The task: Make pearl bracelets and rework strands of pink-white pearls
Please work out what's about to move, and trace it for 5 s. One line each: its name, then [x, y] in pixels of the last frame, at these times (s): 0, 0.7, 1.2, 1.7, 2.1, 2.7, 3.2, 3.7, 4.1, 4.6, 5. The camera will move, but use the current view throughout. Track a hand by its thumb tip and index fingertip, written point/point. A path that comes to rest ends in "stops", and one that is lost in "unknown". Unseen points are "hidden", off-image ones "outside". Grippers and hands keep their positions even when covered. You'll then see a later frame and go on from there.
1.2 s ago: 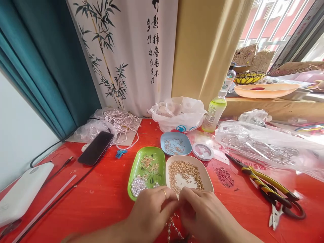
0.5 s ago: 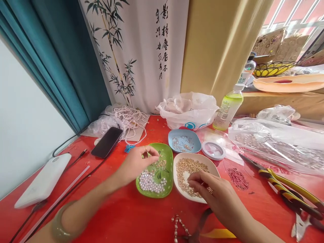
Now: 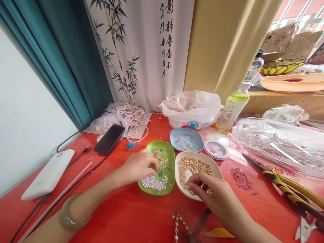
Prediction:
pearl and gold bead bracelet: [180, 225] [180, 225] [180, 225] [180, 225] [180, 225] [180, 225] outside outside [192, 240] [193, 229] [197, 237]
left hand: [154, 171]/[156, 172] [183, 184]/[181, 182] [183, 188]/[183, 184] [187, 192]/[184, 187] [188, 194]/[183, 189] [188, 193]/[191, 197] [182, 202]/[179, 209] [183, 207]/[185, 210] [190, 206]/[190, 202] [193, 202]/[189, 199] [195, 205]/[192, 201]
right hand: [190, 182]/[190, 189] [189, 191]/[191, 201] [190, 191]/[191, 201] [189, 194]/[189, 203] [188, 192]/[189, 201] [197, 204]/[182, 193] [210, 192]/[200, 195] [212, 197]/[206, 199] [206, 205]/[202, 209] [200, 211]/[197, 216] [201, 212]/[196, 214]

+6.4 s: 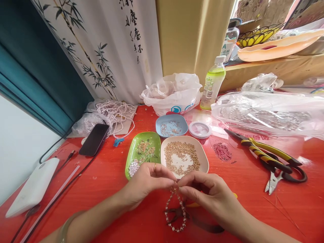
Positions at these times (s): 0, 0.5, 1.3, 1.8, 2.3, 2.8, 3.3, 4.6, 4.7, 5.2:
pearl and gold bead bracelet: [175, 209] [175, 209] [175, 209] [174, 209] [174, 209] [175, 210] [176, 213] [155, 216] [154, 214] [148, 205]
left hand: [176, 183]/[175, 179] [175, 182]/[176, 179] [174, 181]/[177, 181] [173, 181]/[176, 181] [174, 182]/[177, 180] [178, 184]/[175, 172] [180, 187]/[181, 182] [180, 186]/[181, 186] [175, 179]/[176, 180] [171, 174]/[173, 173]
right hand: [179, 187]/[177, 191] [178, 186]/[176, 190] [177, 188]/[177, 192] [178, 188]/[178, 193] [178, 186]/[177, 190] [181, 185]/[178, 186] [182, 184]/[181, 187] [182, 181]/[181, 183] [183, 180]/[180, 183] [193, 222]/[183, 193]

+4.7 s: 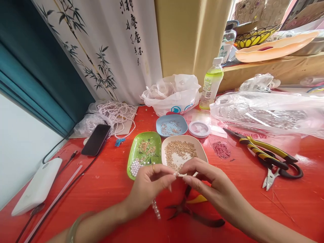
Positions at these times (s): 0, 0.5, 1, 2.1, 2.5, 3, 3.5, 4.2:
pearl and gold bead bracelet: [156, 208] [151, 200] [148, 193] [142, 195] [143, 199] [143, 194] stops
dark-handled needle-nose pliers: [185, 209] [185, 204] [191, 157] [184, 171] [182, 170] [182, 177] stops
left hand: [176, 176]/[177, 177] [172, 171]/[174, 171] [166, 165]/[169, 162] [161, 162]/[165, 161] [161, 162]/[164, 162] [162, 160]/[165, 157] stops
right hand: [183, 176]/[180, 179] [193, 218]/[184, 190] [202, 162]/[190, 155] [187, 176]/[180, 179] [187, 173]/[180, 157] [185, 168]/[173, 182] [185, 169]/[174, 180] [186, 168]/[176, 181]

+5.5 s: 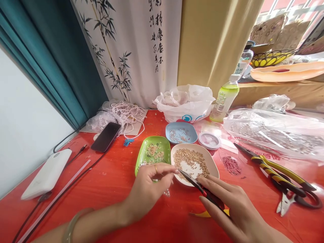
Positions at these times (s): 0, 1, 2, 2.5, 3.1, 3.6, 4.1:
pearl and gold bead bracelet: [166, 191] [161, 190] [168, 190] [168, 189] [163, 189] [160, 192] [160, 182]
dark-handled needle-nose pliers: [201, 188] [198, 188] [198, 188] [197, 189] [196, 191] [196, 190] [178, 211]
left hand: [173, 173]/[179, 173] [172, 175]/[175, 172] [178, 173]/[178, 171] [178, 175]/[176, 173] [177, 177]/[176, 174] [178, 177]/[176, 175] [171, 164]/[173, 158]
right hand: [208, 195]/[193, 182] [207, 194]/[194, 180] [209, 193]/[197, 185] [205, 194]/[194, 186] [202, 198]/[191, 185] [204, 199]/[192, 185] [184, 227]/[175, 204]

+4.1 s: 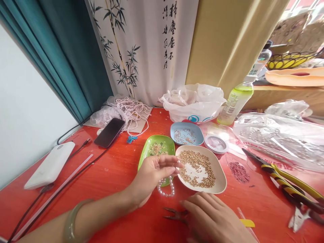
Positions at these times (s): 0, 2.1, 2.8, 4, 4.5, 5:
dark-handled needle-nose pliers: [182, 216] [183, 223] stops
pink-white pearl bracelet: hidden hidden [209, 150] [203, 185] [218, 187] [214, 167]
left hand: [179, 167]/[180, 160] [212, 242]/outside [176, 158]/[179, 157] [186, 233]/[203, 199] [198, 218]/[196, 214] [198, 209]/[201, 218]
right hand: [189, 235]/[180, 209] [227, 112]/[225, 114] [193, 150]/[195, 156] [184, 199]/[186, 203] [211, 196]/[208, 199] [197, 171]/[198, 176]

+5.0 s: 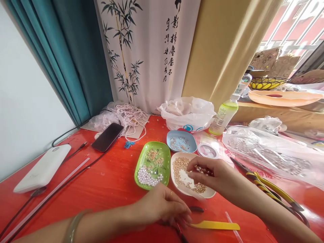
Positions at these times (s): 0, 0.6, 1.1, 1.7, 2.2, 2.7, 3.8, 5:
pearl and gold bead bracelet: hidden hidden hidden [182, 193] [177, 198] [177, 197] [169, 185] [173, 178]
pink-white pearl bracelet: [204, 171] [204, 195] [196, 204] [195, 204] [191, 204] [183, 200] [177, 189] [179, 178]
left hand: [190, 209]/[192, 219] [189, 210]/[189, 216] [190, 210]/[191, 212] [189, 206]/[187, 176] [181, 182]/[181, 177] [181, 181]/[188, 178] [172, 169]/[179, 173] [173, 164]/[177, 168]
right hand: [189, 174]/[191, 179] [187, 168]/[178, 173] [185, 187]/[169, 169] [194, 175]/[186, 177] [197, 169]/[189, 165] [183, 182]/[181, 186] [174, 164]/[173, 171] [191, 99]/[195, 104]

